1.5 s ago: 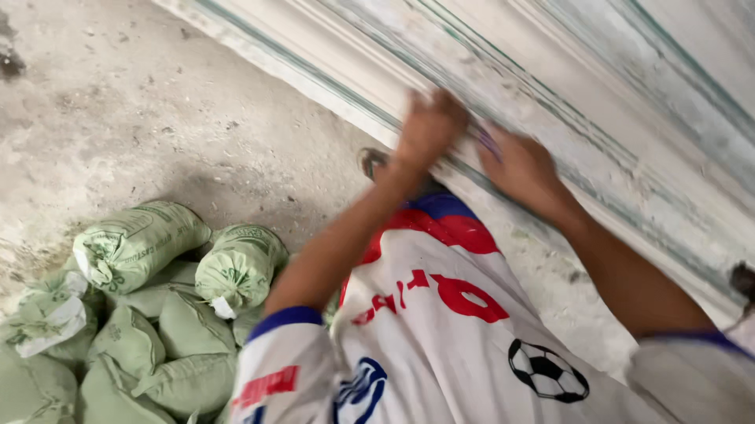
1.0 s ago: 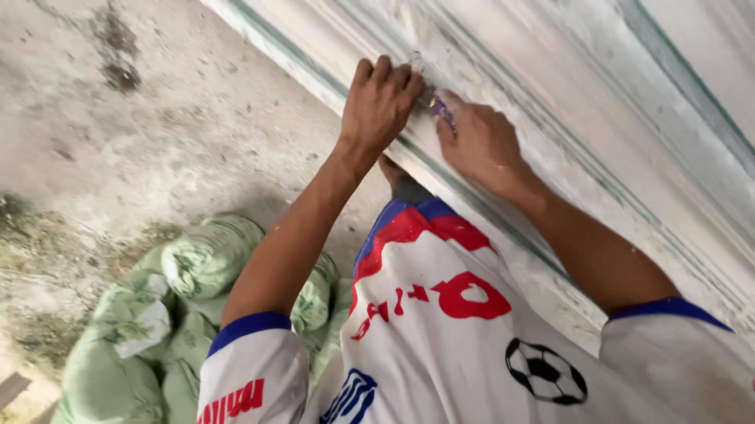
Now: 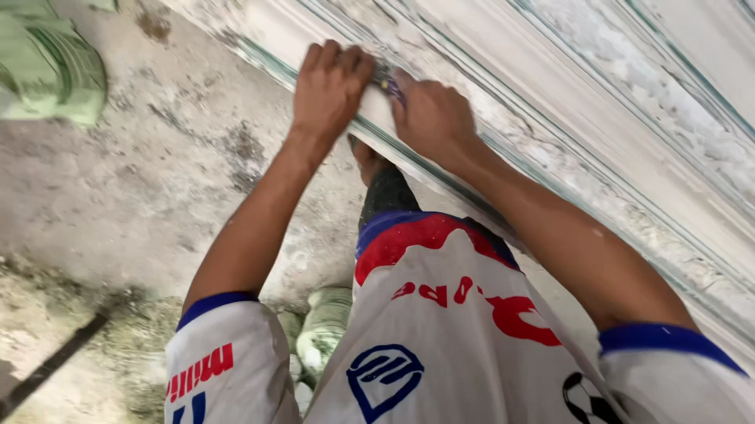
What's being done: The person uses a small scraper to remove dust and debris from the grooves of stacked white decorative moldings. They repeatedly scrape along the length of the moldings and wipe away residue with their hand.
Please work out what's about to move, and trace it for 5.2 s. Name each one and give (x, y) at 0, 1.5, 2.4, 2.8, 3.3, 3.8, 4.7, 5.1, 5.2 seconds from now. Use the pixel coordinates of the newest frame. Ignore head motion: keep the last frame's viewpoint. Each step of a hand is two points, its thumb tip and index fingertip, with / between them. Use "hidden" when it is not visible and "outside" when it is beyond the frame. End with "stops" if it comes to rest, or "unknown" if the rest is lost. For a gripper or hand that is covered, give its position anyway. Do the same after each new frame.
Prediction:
small metal scraper with purple handle: (383, 81) outside (508, 162) (472, 114) (604, 211) (722, 314) outside outside outside
left hand: (350, 63)/(359, 60) outside (493, 156)/(509, 158) (481, 131)/(454, 120) (608, 221)/(588, 205) (716, 316)/(695, 309) outside outside outside
right hand: (389, 96)/(393, 79) (318, 118)/(327, 68) (540, 230)/(595, 275) (540, 229)/(596, 268) (639, 359)/(661, 362) (722, 378)/(742, 381) outside outside outside

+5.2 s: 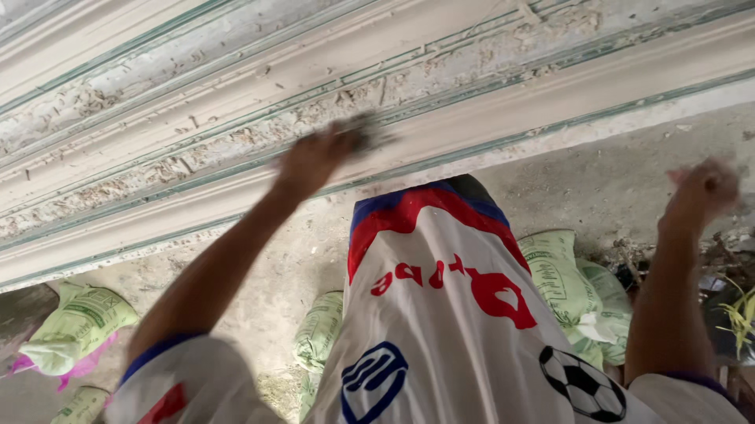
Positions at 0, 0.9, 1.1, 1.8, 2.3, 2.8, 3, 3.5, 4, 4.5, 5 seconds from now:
small metal scraper with purple handle: (352, 134) (445, 126) (377, 136) (309, 128) (264, 147) (381, 105) (340, 114) (544, 35) outside outside outside
left hand: (348, 144)/(362, 127) (457, 144)/(449, 116) (371, 170)/(372, 135) (309, 159)/(314, 141) (271, 172)/(280, 156) (364, 138)/(377, 123) (345, 144)/(355, 126) (515, 77)/(532, 42) (645, 38)/(663, 11) (748, 1)/outside outside
right hand: (702, 166)/(708, 165) (626, 180)/(633, 159) (565, 141)/(593, 92) (501, 127)/(573, 74) (505, 129)/(578, 81) (501, 131)/(570, 82) (503, 132)/(568, 81) (706, 80)/(741, 42) outside outside outside

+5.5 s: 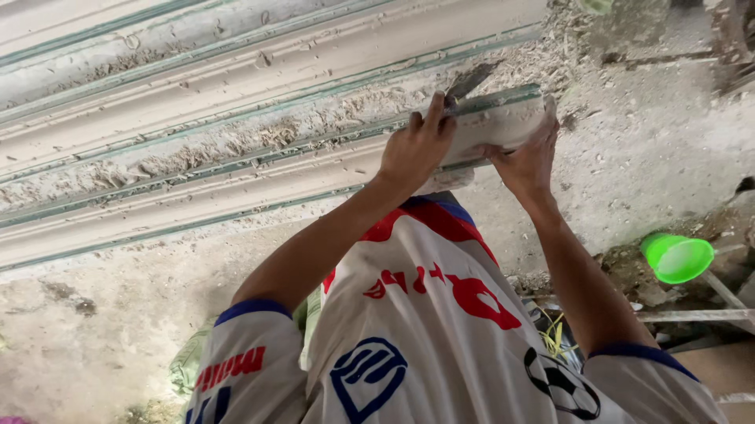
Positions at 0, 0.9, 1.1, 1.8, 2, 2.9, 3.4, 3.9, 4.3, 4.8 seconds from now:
small metal scraper with purple handle: (454, 95) (198, 159) (202, 148) (66, 176) (33, 183) outside outside outside outside outside
left hand: (456, 113)/(457, 120) (223, 171)/(210, 160) (221, 160)/(207, 161) (94, 195)/(93, 201) (57, 189)/(37, 197) outside outside outside outside outside
right hand: (473, 147)/(550, 95) outside outside (190, 107)/(163, 67) (186, 101)/(157, 62) outside outside outside outside outside

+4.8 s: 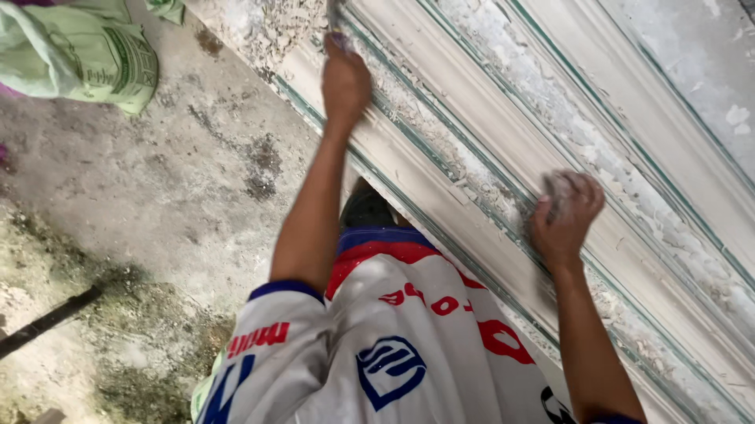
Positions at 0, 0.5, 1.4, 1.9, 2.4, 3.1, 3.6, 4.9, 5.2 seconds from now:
small metal scraper with purple handle: (334, 28) (409, 110) (332, 15) (388, 23) outside (454, 97) (541, 180) hidden (713, 370)
left hand: (353, 58)/(331, 38) (394, 125)/(395, 113) (311, 27)/(331, 11) (365, 43)/(379, 38) (354, 15)/outside (468, 121)/(453, 98) (544, 191)/(525, 172) outside (721, 386)/(712, 364)
right hand: (546, 191)/(546, 173) (420, 149)/(417, 113) (339, 36)/(344, 29) (399, 142)/(419, 118) (548, 294)/(548, 292) (568, 290)/(586, 293) (594, 338)/(627, 349) (614, 376)/(636, 365) outside

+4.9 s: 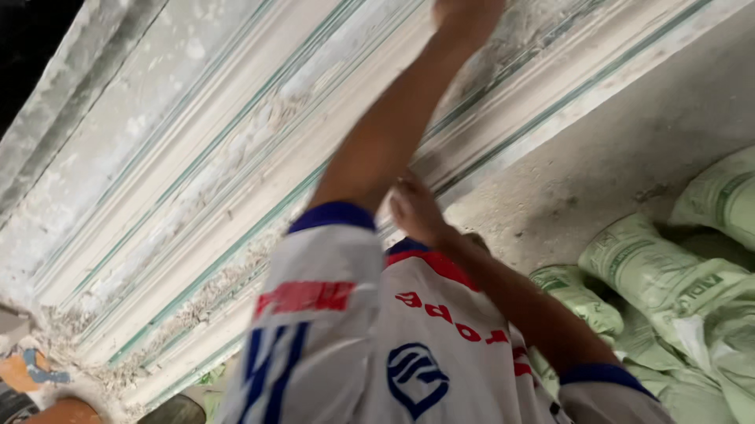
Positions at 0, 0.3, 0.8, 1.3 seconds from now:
small metal scraper with purple handle: hidden (368, 113) outside outside
left hand: outside/(476, 8) (386, 106)/(377, 99) outside outside
right hand: (407, 192)/(394, 168) (662, 51)/(663, 40) outside outside

